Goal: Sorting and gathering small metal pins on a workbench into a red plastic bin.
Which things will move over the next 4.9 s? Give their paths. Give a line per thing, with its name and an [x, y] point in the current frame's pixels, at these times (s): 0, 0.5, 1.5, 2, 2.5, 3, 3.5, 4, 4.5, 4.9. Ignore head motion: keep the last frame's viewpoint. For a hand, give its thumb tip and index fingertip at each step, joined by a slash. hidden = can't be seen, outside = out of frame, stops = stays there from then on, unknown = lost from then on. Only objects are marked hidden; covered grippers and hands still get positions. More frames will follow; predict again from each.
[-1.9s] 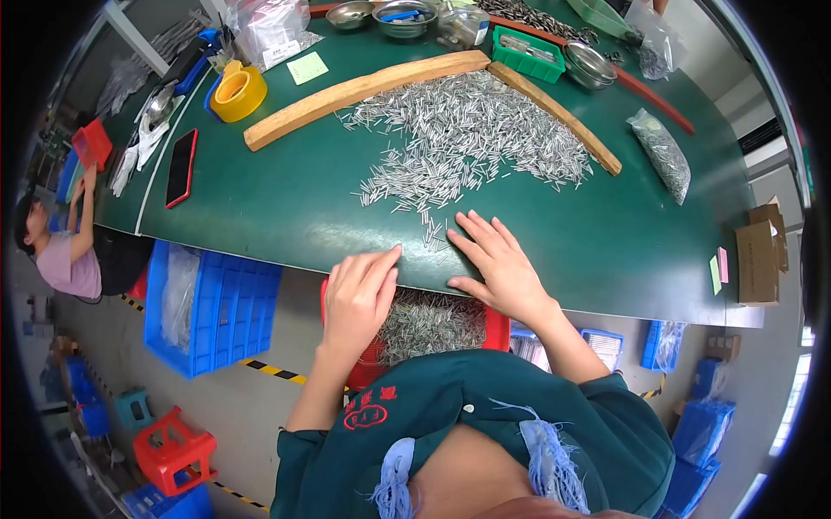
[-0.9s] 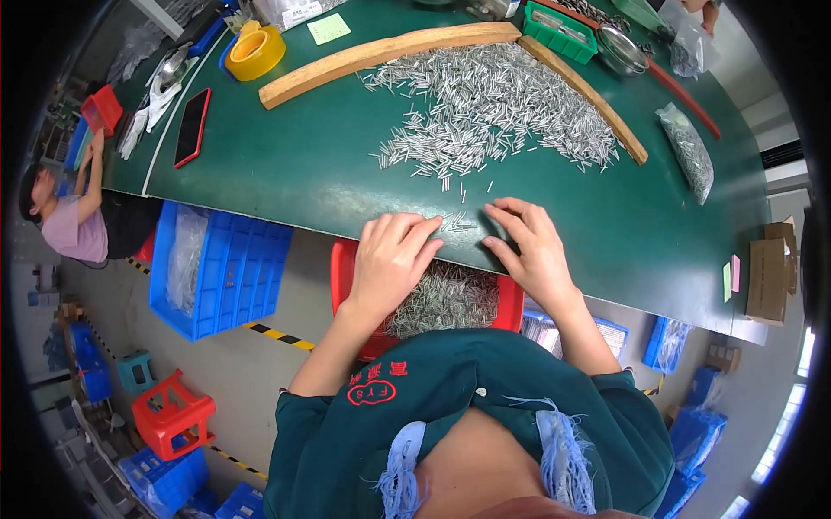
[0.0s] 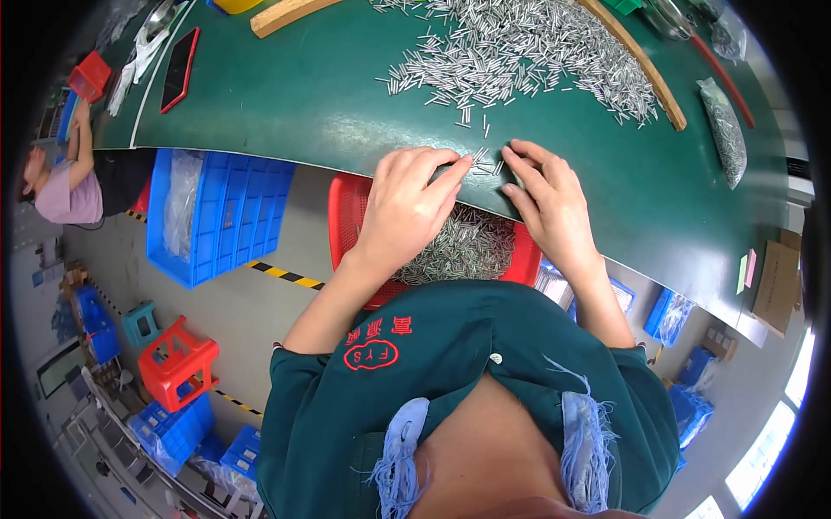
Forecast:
single metal pin: hidden hidden [475, 142] [483, 130] [491, 131] [491, 130] [491, 133] [442, 151] hidden hidden
left hand: [452, 186]/[467, 161] [457, 194]/[479, 169] [463, 145]/[462, 139] [472, 136]/[475, 122] [478, 140]/[489, 124] [482, 135]/[486, 123] [482, 139]/[490, 125] [436, 160]/[439, 147] [406, 157]/[435, 137] [236, 161]/[235, 139]
right hand: [505, 193]/[504, 157] [505, 191]/[501, 154] [499, 159]/[500, 137] [491, 134]/[486, 126] [492, 141]/[488, 137] [497, 140]/[492, 131] [493, 136]/[485, 134] [563, 175]/[563, 171] [513, 197]/[512, 175] [537, 186]/[535, 163]

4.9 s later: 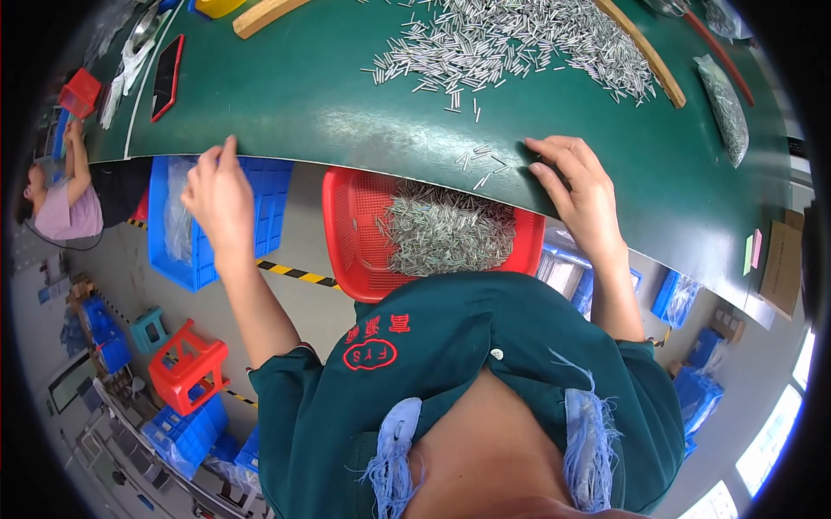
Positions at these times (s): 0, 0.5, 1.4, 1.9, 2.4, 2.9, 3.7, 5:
bunch of metal pins: hidden hidden [443, 81] [464, 129] [461, 131] [464, 141] [458, 131] [461, 111]
left hand: [230, 161]/[227, 140] [242, 174]/[231, 154] [426, 121]/[391, 62] [471, 199]/[461, 116] [457, 214]/[453, 165] [463, 211]/[459, 146] [452, 231]/[452, 161] [466, 194]/[464, 131]
right hand: [534, 169]/[532, 145] [508, 175]/[495, 151] [477, 150]/[501, 78] [467, 235]/[473, 122] [481, 258]/[482, 147] [472, 240]/[472, 137] [469, 256]/[466, 155] [480, 151]/[474, 102]

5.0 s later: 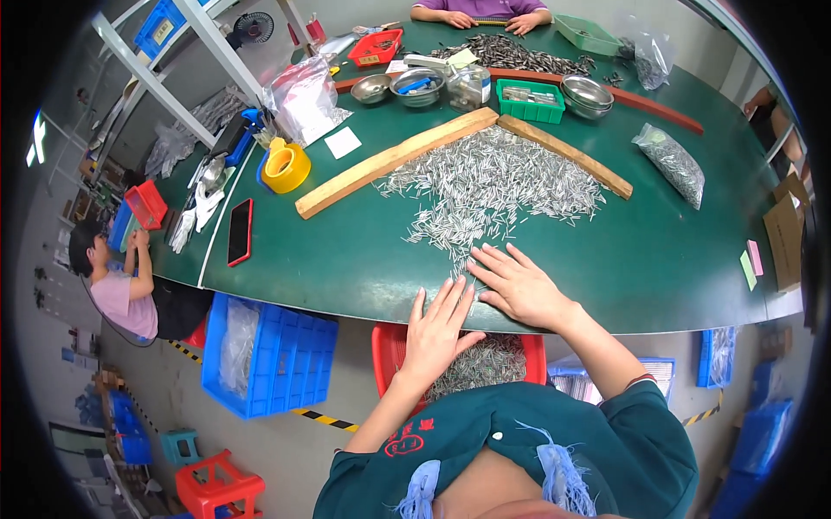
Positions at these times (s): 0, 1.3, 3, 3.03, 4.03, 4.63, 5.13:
bunch of metal pins: [464, 272] [468, 294] [483, 304] [483, 304] hidden hidden hidden
left hand: [480, 335]/[469, 287] [455, 348]/[433, 297] [490, 345]/[479, 281] [490, 338]/[475, 275] [456, 358]/[430, 294] [479, 367]/[470, 307] [481, 361]/[472, 300]
right hand: [483, 299]/[472, 263] [502, 329]/[506, 272] [489, 340]/[486, 265] [489, 339]/[486, 264] [522, 362]/[519, 268] [494, 366]/[497, 286] [494, 367]/[486, 287]

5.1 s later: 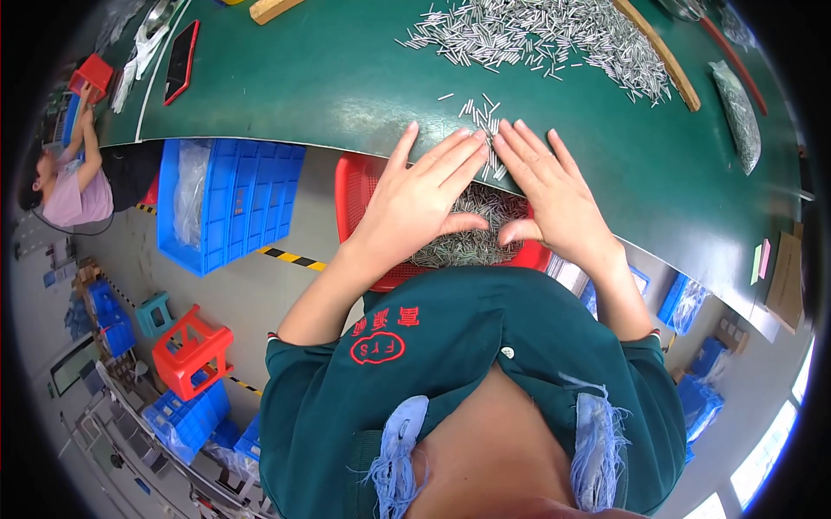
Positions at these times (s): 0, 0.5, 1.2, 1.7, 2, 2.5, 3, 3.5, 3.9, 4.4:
bunch of metal pins: [487, 132] [475, 147] hidden hidden hidden hidden hidden hidden hidden hidden
bunch of metal pins: hidden hidden [489, 54] [472, 109] [469, 121] [470, 121] [469, 118] [465, 124] [469, 129] [483, 138]
left hand: [478, 225]/[482, 142] [474, 191]/[464, 106] [477, 120]/[471, 58] [477, 201]/[462, 111] [440, 206]/[411, 125] [486, 225]/[494, 155] [495, 221]/[499, 144] [480, 239]/[485, 157] [473, 229]/[475, 145] [475, 212]/[469, 130]
right hand: [494, 239]/[505, 129] [472, 223]/[478, 104] [499, 150]/[516, 59] [479, 225]/[481, 111] [515, 229]/[542, 122] [515, 205]/[538, 103] [497, 232]/[506, 121] [495, 256]/[499, 143] unknown

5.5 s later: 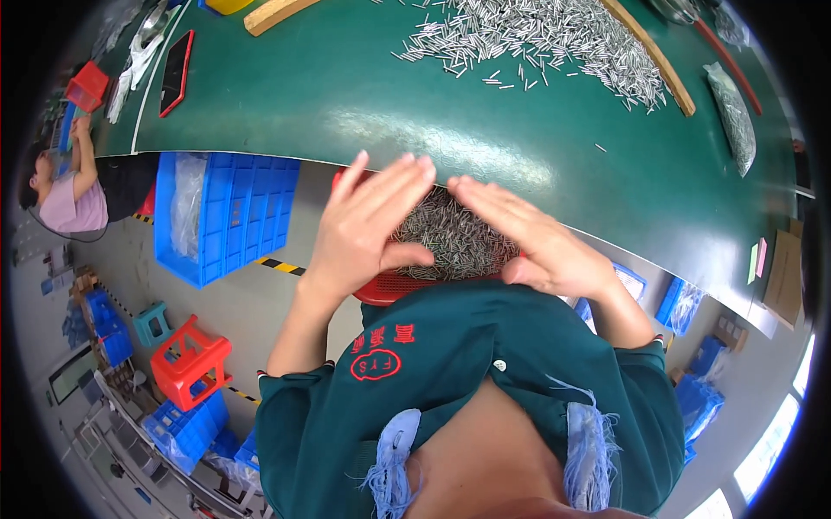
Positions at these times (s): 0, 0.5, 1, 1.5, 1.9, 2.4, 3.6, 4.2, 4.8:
bunch of metal pins: hidden hidden hidden hidden hidden [457, 51] [487, 134] [478, 131] [480, 132]
left hand: [437, 260]/[428, 165] [522, 144]/[513, 74] [500, 97]/[504, 67] [519, 88]/[525, 69] [269, 70]/[257, 70] [347, 130]/[315, 82] [491, 170]/[490, 102] [448, 207]/[460, 182] [478, 213]/[486, 179]
right hand: [491, 297]/[467, 177] [516, 198]/[548, 106] [509, 164]/[537, 87] [513, 156]/[548, 88] [514, 157]/[547, 88] [477, 178]/[492, 81] [495, 224]/[525, 126] [499, 249]/[517, 154] [500, 271]/[498, 166]

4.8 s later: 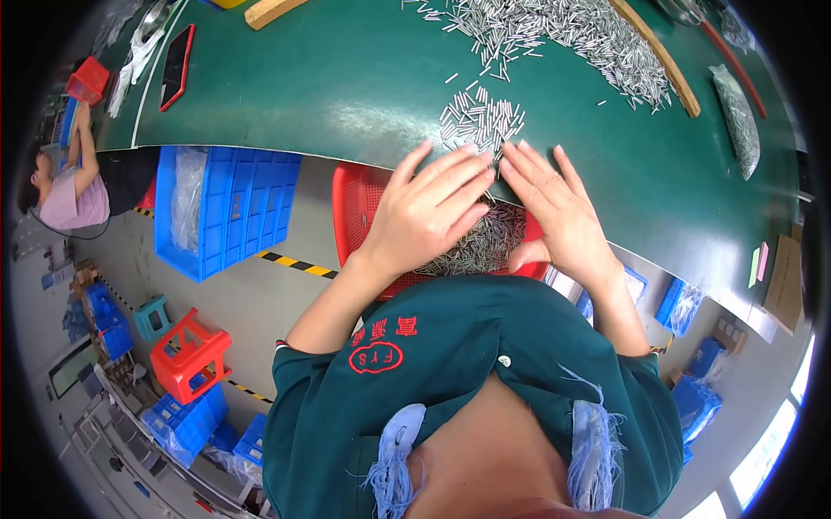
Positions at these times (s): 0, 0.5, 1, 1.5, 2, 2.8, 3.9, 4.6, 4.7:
bunch of metal pins: [483, 127] [486, 134] [488, 141] [483, 153] [492, 147] [433, 154] hidden hidden hidden
bunch of metal pins: hidden hidden hidden hidden hidden [505, 38] [503, 37] [490, 107] [489, 108]
left hand: [480, 208]/[489, 174] [463, 185]/[468, 141] [478, 206]/[485, 148] [474, 182]/[474, 115] [485, 180]/[484, 99] [444, 177]/[423, 106] [507, 60]/[492, 6] [475, 170]/[460, 91] [482, 197]/[469, 108]
right hand: [501, 267]/[501, 161] [500, 251]/[507, 134] [499, 242]/[504, 133] [498, 234]/[493, 117] [497, 211]/[511, 99] [442, 239]/[437, 155] [494, 86]/[511, 14] [502, 185]/[536, 105] [498, 204]/[533, 113]

